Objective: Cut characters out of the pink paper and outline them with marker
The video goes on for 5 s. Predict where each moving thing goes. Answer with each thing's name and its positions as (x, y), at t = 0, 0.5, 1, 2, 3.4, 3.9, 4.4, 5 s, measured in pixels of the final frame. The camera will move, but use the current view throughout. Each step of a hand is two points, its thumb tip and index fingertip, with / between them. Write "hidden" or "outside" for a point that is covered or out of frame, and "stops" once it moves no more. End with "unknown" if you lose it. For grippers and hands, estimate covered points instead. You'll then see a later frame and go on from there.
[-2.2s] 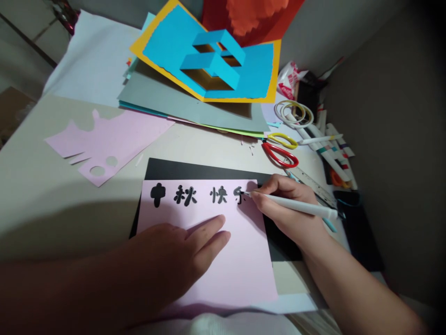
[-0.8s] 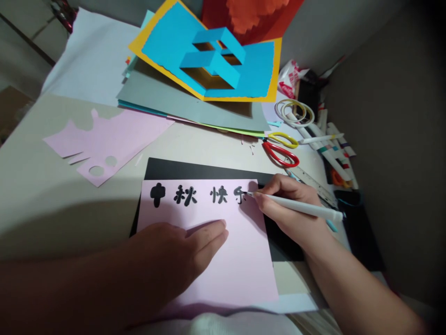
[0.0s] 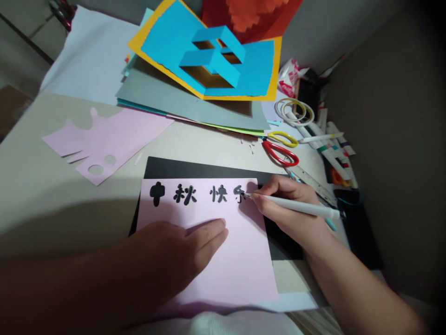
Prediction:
left hand: (212, 301)/(222, 231) (208, 293)/(220, 232) (212, 297)/(220, 233) (214, 299)/(219, 235) (211, 292)/(222, 233) (216, 298)/(221, 234) (209, 289)/(221, 234) (203, 278)/(221, 233)

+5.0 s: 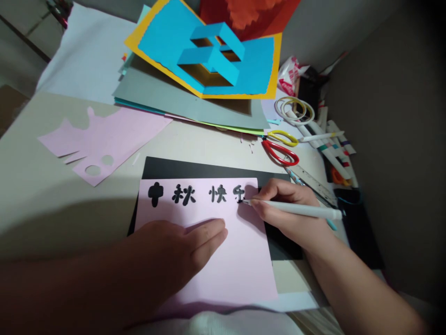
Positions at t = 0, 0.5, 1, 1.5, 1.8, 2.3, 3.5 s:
left hand: (202, 279)/(221, 234) (202, 284)/(223, 231) (193, 268)/(222, 233) unknown

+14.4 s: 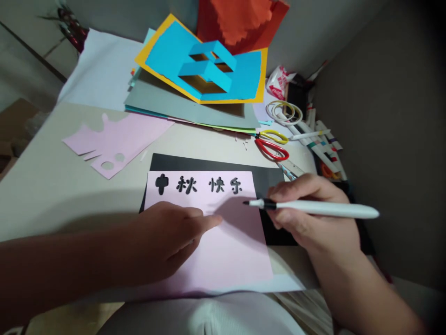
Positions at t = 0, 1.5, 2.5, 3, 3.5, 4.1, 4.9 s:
pink paper with cut-out characters: (206, 230) (206, 230) (206, 230) (206, 230) (206, 230) (206, 230) (226, 229)
white marker pen: (312, 207) (242, 244) (224, 248) (262, 178) hidden hidden hidden
left hand: (192, 231)/(221, 223) (193, 236)/(210, 179) (192, 231)/(210, 194) (194, 225)/(223, 200) (186, 240)/(218, 228) (194, 238)/(220, 232) unknown
right hand: (271, 214)/(277, 200) (233, 249)/(218, 242) (216, 263)/(210, 249) (274, 184)/(265, 174) (277, 170)/(266, 158) (259, 183)/(255, 159) (293, 182)/(284, 174)

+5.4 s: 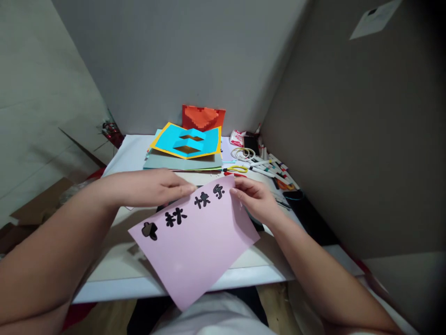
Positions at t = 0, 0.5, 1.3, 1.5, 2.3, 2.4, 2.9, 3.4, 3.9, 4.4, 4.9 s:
pink paper with cut-out characters: (196, 237) (180, 197) (161, 152) (162, 154) (171, 144) (172, 138) (217, 146) (208, 160) (164, 103) (141, 71) (162, 105)
scissors with red and yellow handles: (233, 170) (233, 170) (232, 172) (231, 171) (255, 167) (271, 169) (262, 174) (266, 171) (241, 190) (209, 205) (215, 199)
right hand: (230, 190)/(224, 188) (249, 172)/(244, 169) (238, 180)/(232, 179) (238, 177)/(236, 177) (259, 173)/(260, 170) (260, 164)/(261, 165) (239, 175)/(249, 184) (242, 179)/(248, 179) (247, 191)/(213, 197) (205, 206)/(185, 216) (217, 197)/(186, 207)

